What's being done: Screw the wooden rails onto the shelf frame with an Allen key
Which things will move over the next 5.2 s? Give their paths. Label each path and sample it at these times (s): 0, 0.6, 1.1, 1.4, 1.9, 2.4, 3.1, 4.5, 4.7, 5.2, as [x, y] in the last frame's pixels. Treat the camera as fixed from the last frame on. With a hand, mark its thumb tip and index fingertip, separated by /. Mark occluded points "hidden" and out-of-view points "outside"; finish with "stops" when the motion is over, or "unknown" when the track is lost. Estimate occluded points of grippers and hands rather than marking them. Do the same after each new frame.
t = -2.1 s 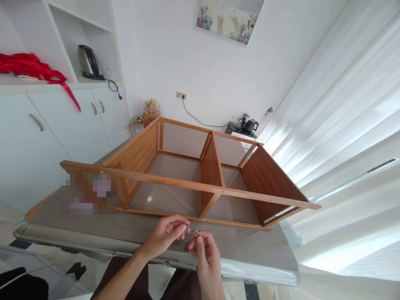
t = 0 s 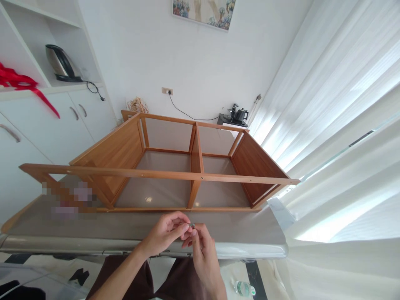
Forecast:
metal Allen key: [193, 227] [274, 228] hidden hidden hidden [295, 190] stops
small metal screw: [191, 225] [280, 226] [299, 196] [299, 192] [296, 189] [291, 185] hidden hidden hidden hidden
left hand: [188, 224]/[189, 224] [284, 222]/[284, 230] [307, 190]/[305, 195] [306, 190]/[305, 196] [304, 191]/[305, 195] [286, 208]/[284, 220] unknown
right hand: [193, 231]/[187, 233] [268, 230]/[261, 223] [296, 202]/[284, 200] [295, 202]/[283, 199] [294, 197]/[282, 194] [294, 196]/[283, 196] [294, 196]/[283, 196] [290, 194]/[288, 195] [291, 196]/[289, 196] [297, 198]/[293, 195]

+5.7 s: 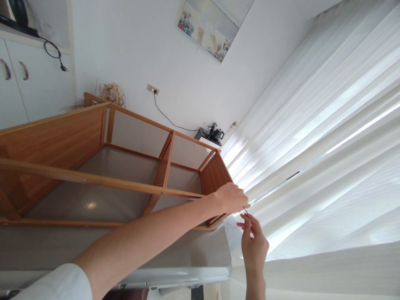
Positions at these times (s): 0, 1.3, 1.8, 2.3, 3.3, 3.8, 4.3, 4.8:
metal Allen key: [246, 211] [246, 211] [246, 210] [246, 212] [246, 212] [248, 213] [265, 220] [258, 217]
right hand: [247, 220]/[245, 216] [247, 221]/[247, 215] [250, 222]/[247, 214] [243, 218]/[239, 217] [245, 220]/[241, 216] [246, 219]/[242, 215] [260, 223]/[261, 219] [253, 218]/[255, 217]

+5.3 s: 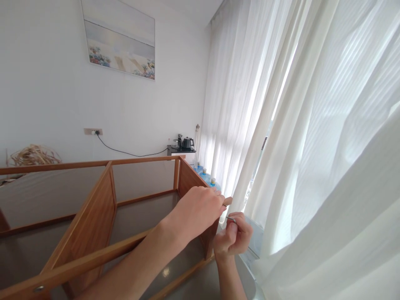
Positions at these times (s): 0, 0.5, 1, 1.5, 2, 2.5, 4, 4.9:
metal Allen key: [231, 218] [230, 210] [231, 208] [230, 208] [229, 209] [231, 208] [227, 206] [229, 209]
right hand: [235, 222]/[232, 222] [233, 215]/[231, 212] [236, 215]/[230, 210] [235, 215]/[230, 209] [233, 214]/[229, 210] [233, 213]/[229, 208] [233, 212]/[229, 205] [231, 213]/[225, 211]

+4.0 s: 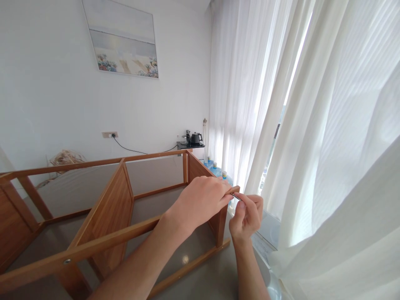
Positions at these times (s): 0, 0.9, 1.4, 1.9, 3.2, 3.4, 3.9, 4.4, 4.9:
right hand: [241, 201]/[236, 194] [238, 203]/[233, 200] [235, 204]/[233, 209] unknown

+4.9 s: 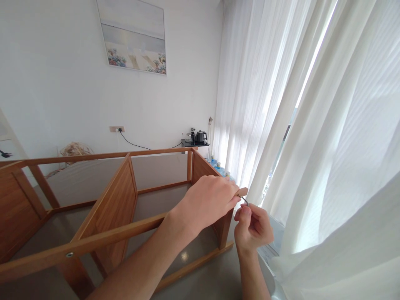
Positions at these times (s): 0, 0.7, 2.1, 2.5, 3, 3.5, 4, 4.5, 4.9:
right hand: [243, 207]/[242, 208] [245, 205]/[244, 203] [237, 208]/[235, 210] [244, 208]/[241, 208] [242, 207]/[242, 206] stops

